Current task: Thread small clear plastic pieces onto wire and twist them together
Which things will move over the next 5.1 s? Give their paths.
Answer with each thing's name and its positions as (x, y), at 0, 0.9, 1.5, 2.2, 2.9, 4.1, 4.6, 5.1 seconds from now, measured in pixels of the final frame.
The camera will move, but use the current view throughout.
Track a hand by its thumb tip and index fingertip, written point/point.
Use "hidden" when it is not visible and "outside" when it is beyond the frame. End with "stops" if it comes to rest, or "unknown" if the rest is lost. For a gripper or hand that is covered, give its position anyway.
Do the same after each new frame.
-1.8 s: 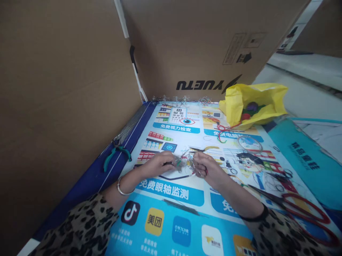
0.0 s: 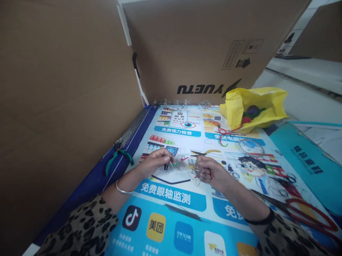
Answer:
short green string: (176, 164) (182, 163) (182, 162) (181, 172) (179, 169) (184, 174) (183, 172) (182, 170)
left hand: (169, 158)/(168, 160) (174, 171)/(176, 168) (178, 169)/(177, 164) (175, 169)/(175, 174) (177, 168)/(177, 174) (184, 178)/(183, 168) (179, 174)/(182, 171) (176, 170)/(181, 167)
right hand: (198, 163)/(205, 167) (197, 164)/(203, 167) (194, 168)/(199, 170) (198, 157)/(202, 163) (185, 171)/(182, 169) (186, 167)/(186, 172) (184, 168)/(185, 173) (187, 166)/(187, 172)

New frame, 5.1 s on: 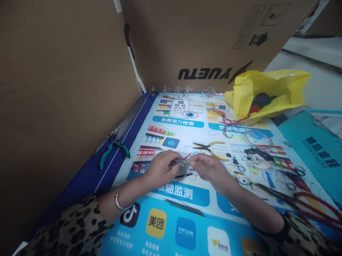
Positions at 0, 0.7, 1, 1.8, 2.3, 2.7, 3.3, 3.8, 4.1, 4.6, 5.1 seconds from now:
tangled bunch of silver wire pieces: (185, 166) (187, 165) (186, 163) (190, 159) (189, 159) (188, 160) (189, 159) stops
short green string: (184, 165) (183, 167) (182, 165) (182, 171) (183, 171) (184, 167) (182, 172) stops
left hand: (178, 165)/(183, 161) (179, 167)/(184, 167) (178, 166)/(179, 166) (177, 167)/(182, 169) (175, 170)/(183, 171) (179, 167)/(182, 169) (177, 167)/(182, 171) stops
right hand: (190, 161)/(190, 166) (191, 160)/(189, 164) (189, 164)/(189, 165) (190, 172)/(188, 175) (189, 172)/(189, 179) (191, 167)/(188, 169) (189, 170)/(187, 172) (189, 171)/(188, 175) (190, 170)/(189, 172) (188, 171)/(187, 174) (189, 171)/(191, 177)

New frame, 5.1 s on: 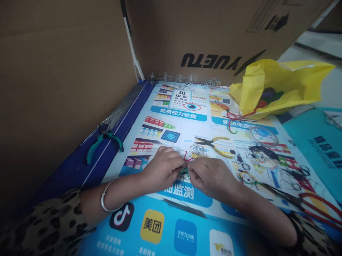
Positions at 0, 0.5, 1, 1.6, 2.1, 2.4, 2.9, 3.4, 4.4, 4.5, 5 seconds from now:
short green string: (184, 171) (187, 172) (188, 169) (188, 169) (185, 169) (186, 170) (188, 167) (187, 166) (193, 164) (193, 164) (191, 166)
right hand: (192, 169)/(193, 175) (193, 171)/(194, 177) (197, 167)/(196, 171) (194, 167)/(190, 167) (192, 169)/(189, 170) (193, 169)/(192, 173) (195, 167)/(188, 161) (195, 165)/(192, 167) (203, 158)/(200, 159) (202, 160)/(197, 158) (193, 168)/(189, 169)

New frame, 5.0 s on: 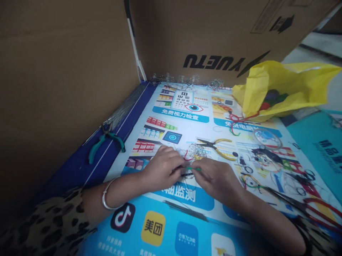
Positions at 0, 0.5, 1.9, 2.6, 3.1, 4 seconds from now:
short green string: (193, 169) (190, 168) (192, 166) (186, 173) (191, 167) (190, 167)
right hand: (195, 170)/(191, 171) (198, 168)/(195, 172) (201, 166)/(199, 169) (188, 180)/(187, 184) (199, 165)/(196, 167) (198, 165)/(195, 167)

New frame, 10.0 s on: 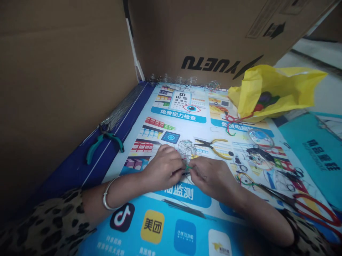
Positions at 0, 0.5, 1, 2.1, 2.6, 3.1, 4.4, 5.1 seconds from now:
tangled bunch of silver wire pieces: (186, 154) (186, 153) (186, 153) (185, 153) (188, 158) (179, 158) (177, 159) (172, 157)
short green string: (188, 167) (187, 164) (187, 165) (186, 165) (199, 164) (220, 164) hidden hidden
left hand: (182, 169)/(182, 172) (182, 168)/(183, 168) (181, 166)/(182, 171) (182, 166)/(184, 168) (182, 168)/(182, 170) (161, 159)/(160, 158) (164, 158)/(163, 161) (167, 156)/(165, 159)
right hand: (194, 169)/(191, 169) (195, 168)/(192, 167) (191, 170)/(188, 168) (189, 169)/(185, 170) (214, 167)/(211, 171) (234, 161)/(217, 153) (188, 155)/(182, 148) (181, 156)/(175, 149)

